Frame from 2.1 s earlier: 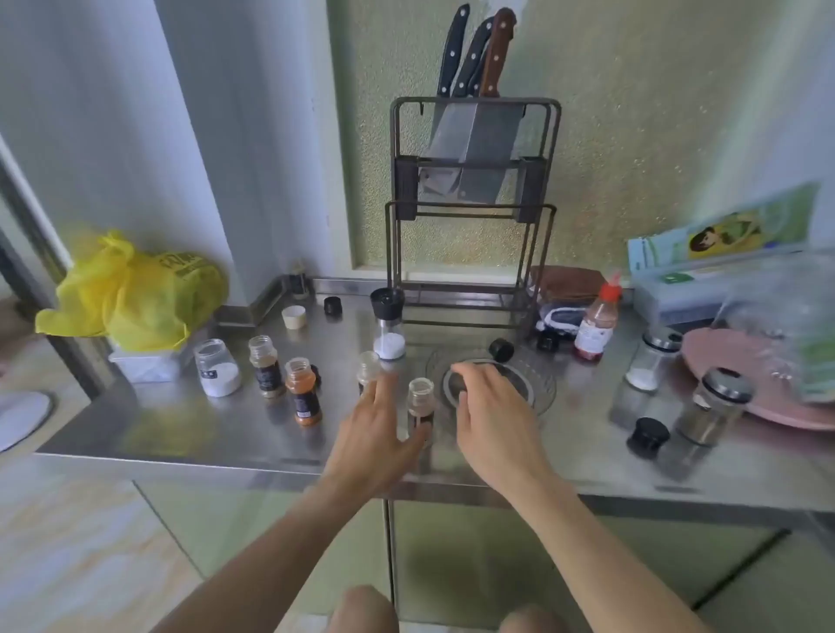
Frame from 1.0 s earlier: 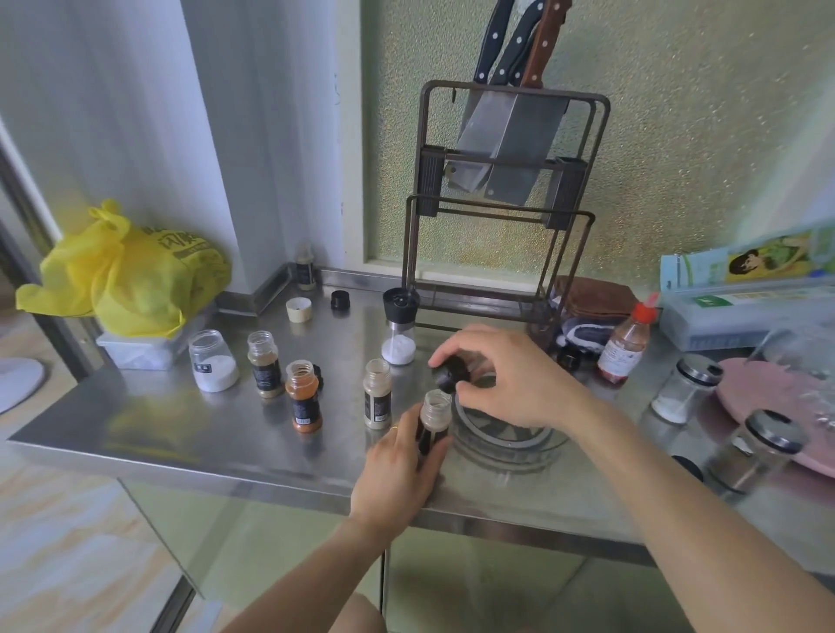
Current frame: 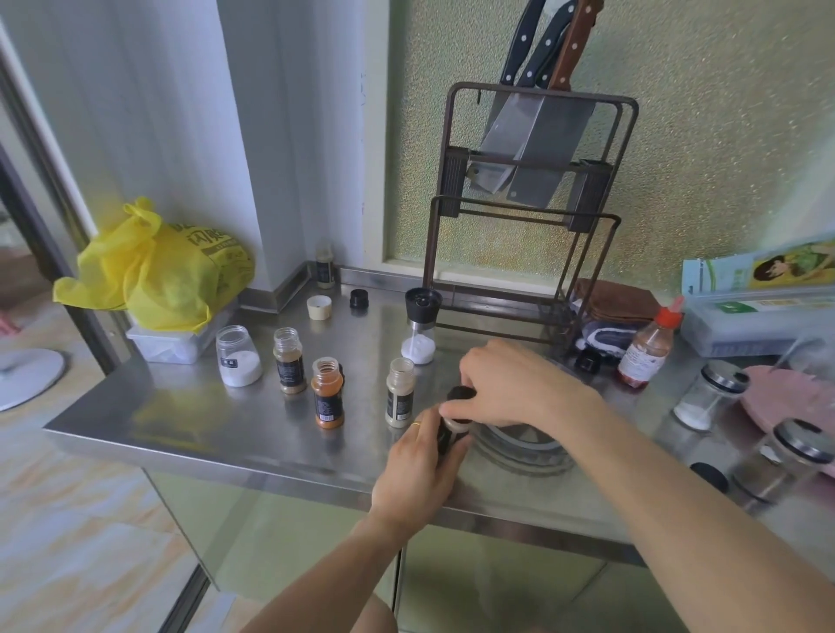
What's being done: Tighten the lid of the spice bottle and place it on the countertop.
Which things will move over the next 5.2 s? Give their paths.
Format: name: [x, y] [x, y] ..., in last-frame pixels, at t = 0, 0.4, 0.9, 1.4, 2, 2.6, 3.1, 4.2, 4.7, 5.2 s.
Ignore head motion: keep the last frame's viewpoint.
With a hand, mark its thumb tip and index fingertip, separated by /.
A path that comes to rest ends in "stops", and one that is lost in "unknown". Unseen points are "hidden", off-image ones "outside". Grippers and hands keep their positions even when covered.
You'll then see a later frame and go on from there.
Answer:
black-labelled bottle of beige spice: [451, 433] [448, 431] [444, 431] [442, 432] [436, 367] stops
black screw cap: [459, 398] [460, 401] [453, 400] [451, 398] [443, 339] [438, 341] stops
bottle of orange spice: [327, 395] [327, 395] [327, 395] [327, 395] [327, 395] [327, 395] [290, 386] [419, 417] [473, 441] [463, 446]
black screw cap: hidden hidden hidden hidden hidden hidden hidden [463, 376] [504, 411] [500, 417]
left hand: [467, 434]/[453, 415] [468, 435]/[452, 416] [467, 436]/[450, 424] [470, 434]/[450, 420] [409, 426]/[402, 417] [352, 395]/[317, 375] [309, 398]/[292, 380] [440, 407]/[447, 407] [482, 426]/[488, 425] [466, 431]/[480, 431]
right hand: [447, 411]/[476, 398] [448, 428]/[461, 399] [449, 408]/[470, 395] [446, 406]/[460, 399] [442, 362]/[445, 338] [403, 308]/[405, 274] [328, 386]/[326, 366] [477, 405]/[449, 363] [505, 433]/[493, 400] [486, 419]/[491, 412]

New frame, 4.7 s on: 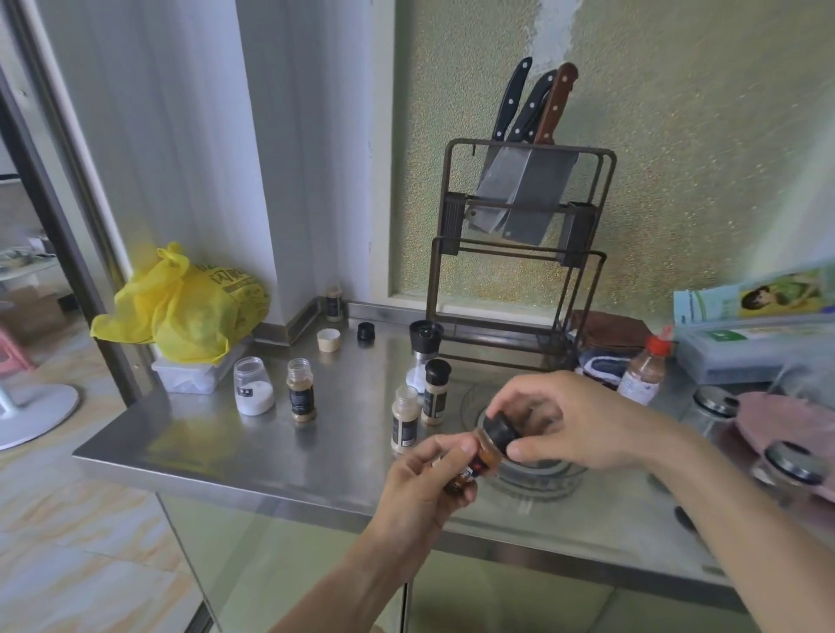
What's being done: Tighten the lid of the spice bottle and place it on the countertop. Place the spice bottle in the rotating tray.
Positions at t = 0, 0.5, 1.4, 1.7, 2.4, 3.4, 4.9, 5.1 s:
bottle of orange spice: [472, 461] [463, 466] [452, 464] [451, 442] stops
black screw cap: [500, 431] [496, 436] [471, 430] [464, 417] [450, 408] stops
bottle of pale powder spice: [404, 419] [404, 419] [404, 419] [404, 419] [404, 419] [576, 482] [558, 508] [559, 509]
black screw cap: [686, 517] [686, 517] [686, 517] [686, 517] [686, 517] [647, 443] [608, 482] [609, 484]
left hand: [479, 445]/[485, 445] [464, 450]/[479, 451] [459, 456]/[459, 447] [458, 456]/[452, 431] [410, 435]/[384, 405] [592, 509]/[575, 469] [559, 482]/[567, 513] [559, 482]/[570, 514]
right hand: [500, 450]/[488, 420] [482, 437]/[487, 432] [467, 444]/[462, 411] [457, 428]/[454, 393] [521, 448]/[525, 407] [643, 465]/[638, 424] [594, 495]/[595, 470] [592, 496]/[592, 476]

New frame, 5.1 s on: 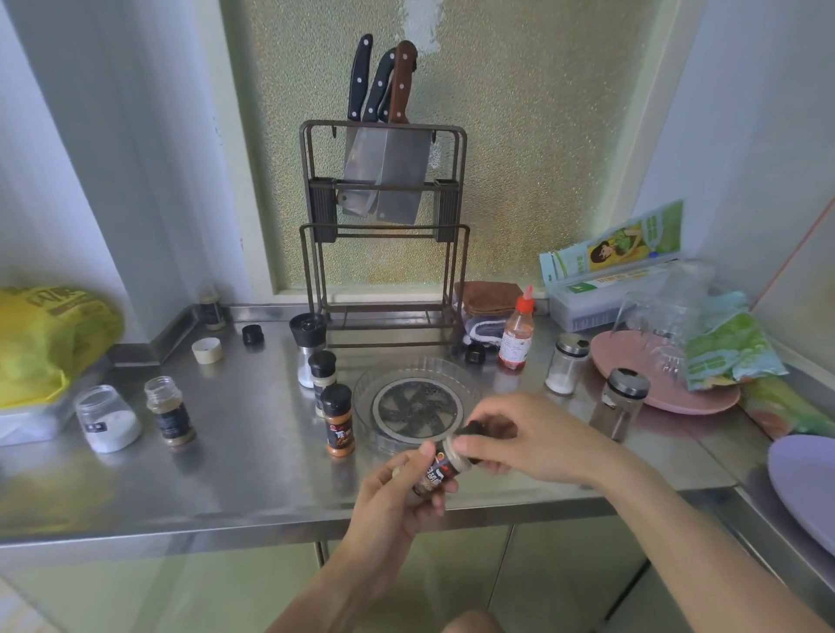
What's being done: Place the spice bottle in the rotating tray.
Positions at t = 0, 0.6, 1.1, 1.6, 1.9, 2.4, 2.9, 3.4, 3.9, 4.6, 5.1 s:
bottle of pale powder spice: [436, 471] [432, 472] [428, 475] [519, 416] [520, 427] [510, 441] stops
black screw cap: [471, 437] [467, 438] [458, 444] [530, 387] [527, 395] hidden hidden hidden hidden hidden hidden
bottle of brown spice: [170, 412] [170, 412] [170, 412] [170, 412] [170, 412] [170, 412] [170, 412] [179, 393] [284, 351] [274, 406] [240, 416]
black screw cap: [475, 354] [475, 354] [475, 354] [475, 354] [475, 354] hidden hidden hidden [305, 286] [285, 360] [257, 376]
left hand: [431, 446]/[449, 472] [431, 446]/[447, 466] [425, 457]/[441, 469] [419, 464]/[415, 454] [379, 455]/[380, 448] [306, 437]/[304, 430] [177, 409]/[140, 393] [198, 394]/[173, 399] [307, 362]/[270, 333] [272, 382]/[291, 385] [248, 413]/[253, 397]
right hand: [455, 452]/[459, 434] [451, 462]/[454, 431] [444, 466]/[445, 439] [508, 403]/[522, 387] [508, 418]/[532, 396] [447, 357]/[456, 346] [462, 358]/[471, 353] [448, 329]/[443, 316] [301, 308]/[292, 277] [274, 364]/[287, 359] [246, 377]/[262, 369]

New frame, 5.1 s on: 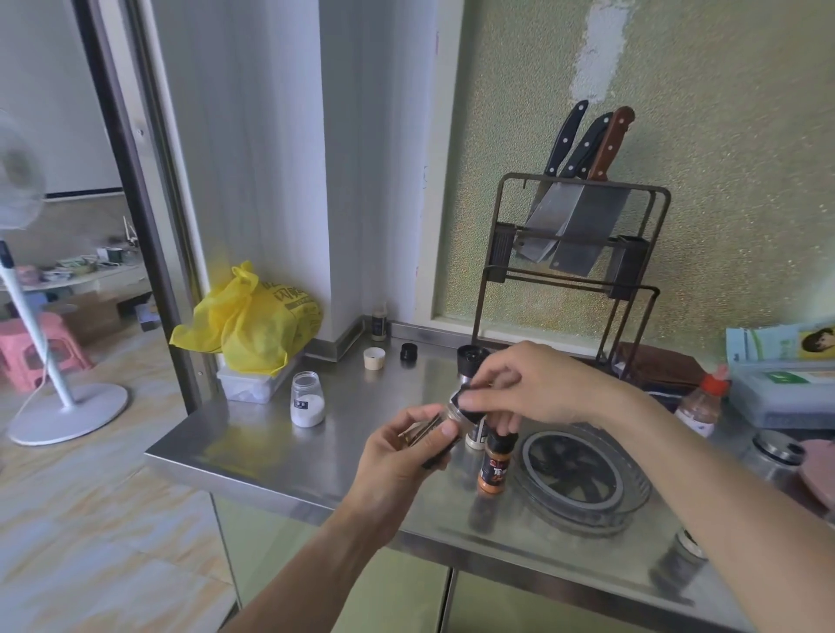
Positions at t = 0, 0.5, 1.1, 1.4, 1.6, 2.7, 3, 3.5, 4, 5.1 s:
bottle of brown spice: [437, 432] [430, 435] [414, 430] [433, 432] [438, 437] [443, 441] stops
black screw cap: [468, 402] [462, 408] [439, 407] [442, 412] [446, 414] hidden hidden [452, 411] stops
wide clear jar of white seasoning: [307, 399] [307, 399] [307, 399] [307, 399] [307, 399] [306, 396] [306, 391] [395, 392] [400, 389] [386, 395]
beige jar lid: [374, 358] [374, 358] [374, 358] [374, 358] [374, 358] [351, 350] [343, 348] [401, 344] [423, 347] [409, 350]
left hand: [457, 433]/[451, 417] [453, 435]/[439, 417] [441, 442]/[411, 429] [450, 438]/[424, 429] [453, 444]/[432, 434] [323, 417]/[330, 387] [322, 419]/[332, 386] [412, 406]/[379, 373] [394, 393]/[411, 377] [375, 378]/[402, 378]
right hand: [461, 401]/[467, 396] [446, 400]/[458, 396] [439, 430]/[432, 400] [456, 421]/[445, 405] [461, 416]/[450, 406] [365, 370]/[365, 353] [333, 344]/[339, 339] [399, 358]/[391, 327] [439, 364]/[406, 334] [393, 367]/[394, 345]

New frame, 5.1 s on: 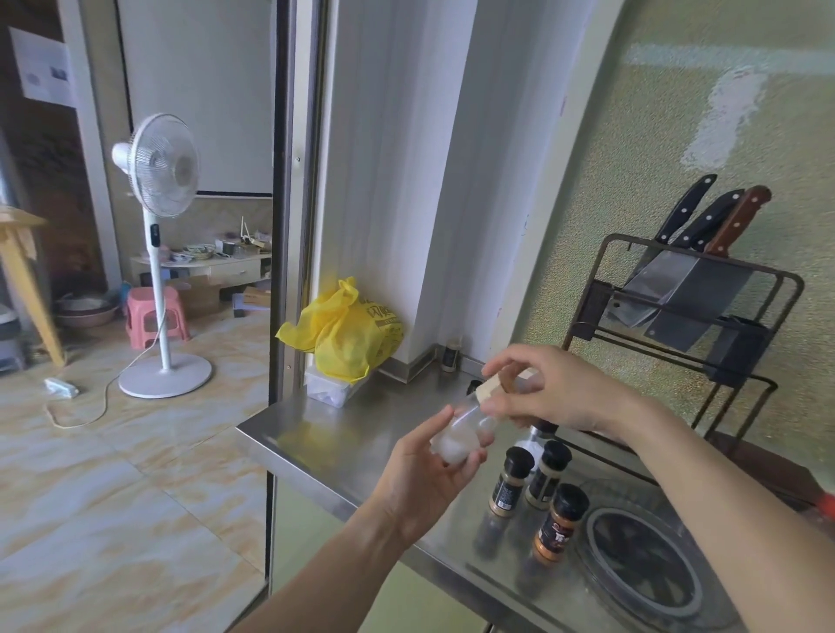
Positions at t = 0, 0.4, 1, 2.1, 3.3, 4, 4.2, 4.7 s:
wide clear jar of white seasoning: [465, 429] [463, 435] [467, 438] [453, 436] [452, 462] stops
beige jar lid: [494, 390] [494, 401] [497, 401] [483, 404] [461, 432] stops
dark-labelled spice bottle: [450, 355] [450, 355] [450, 355] [450, 355] [450, 355] [459, 337] [472, 317] [624, 375]
black screw cap: [474, 386] [474, 386] [474, 386] [474, 386] [474, 386] [491, 346] [497, 332] [663, 344]
left hand: [463, 410]/[483, 416] [458, 406]/[491, 440] [472, 425]/[478, 415] [472, 447]/[454, 423] [443, 357]/[462, 335] [463, 347]/[462, 317] [476, 324]/[465, 298] [642, 392]/[640, 354]
right hand: [483, 404]/[485, 383] [509, 428]/[480, 391] [479, 416]/[487, 402] [476, 421]/[481, 401] [478, 376]/[475, 365] [473, 371]/[469, 364] [493, 335]/[499, 328] [674, 367]/[647, 327]

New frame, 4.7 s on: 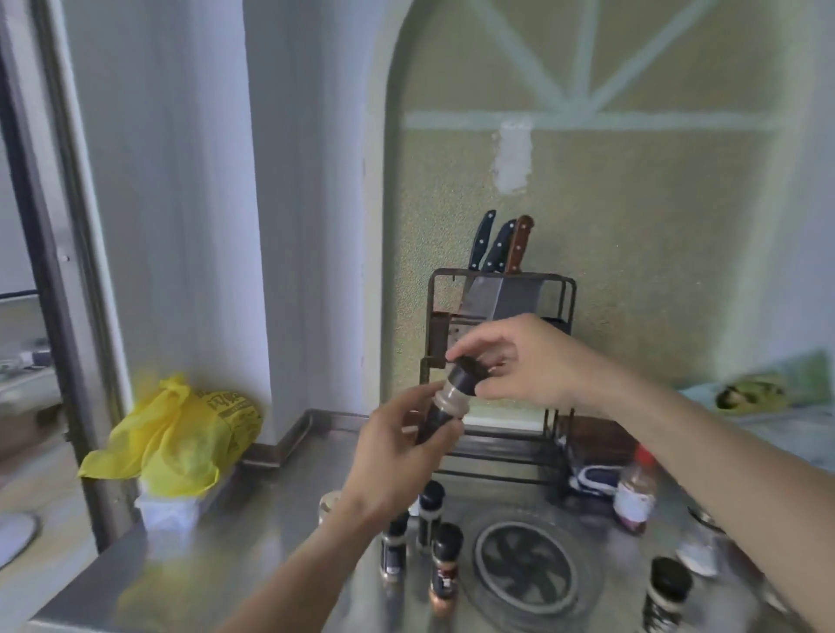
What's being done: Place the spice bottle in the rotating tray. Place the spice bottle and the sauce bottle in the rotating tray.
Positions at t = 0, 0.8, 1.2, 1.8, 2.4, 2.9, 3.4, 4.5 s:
dark-labelled spice bottle: [442, 414] [549, 563] [556, 604] [580, 618] outside outside stops
black screw cap: [467, 375] [576, 538] [581, 578] [597, 581] [620, 609] stops
red-capped sauce bottle: [635, 492] [635, 492] [635, 492] [635, 492] [635, 492] [635, 492] [635, 492] [532, 455]
steel-lidded glass shaker of white seasoning: [702, 542] [702, 542] [702, 542] [702, 542] [702, 542] [702, 542] [702, 542] [595, 474]
left hand: [459, 426]/[451, 389] [569, 587]/[552, 548] [581, 630]/[559, 586] outside/[576, 608] outside outside/[594, 622] [646, 479]/[616, 445] [551, 457]/[539, 415]
right hand: [476, 396]/[447, 365] [572, 546]/[568, 528] [577, 613]/[562, 563] [583, 603]/[588, 561] outside/[619, 606] outside/[629, 607] [738, 520]/[756, 491] [593, 483]/[596, 445]

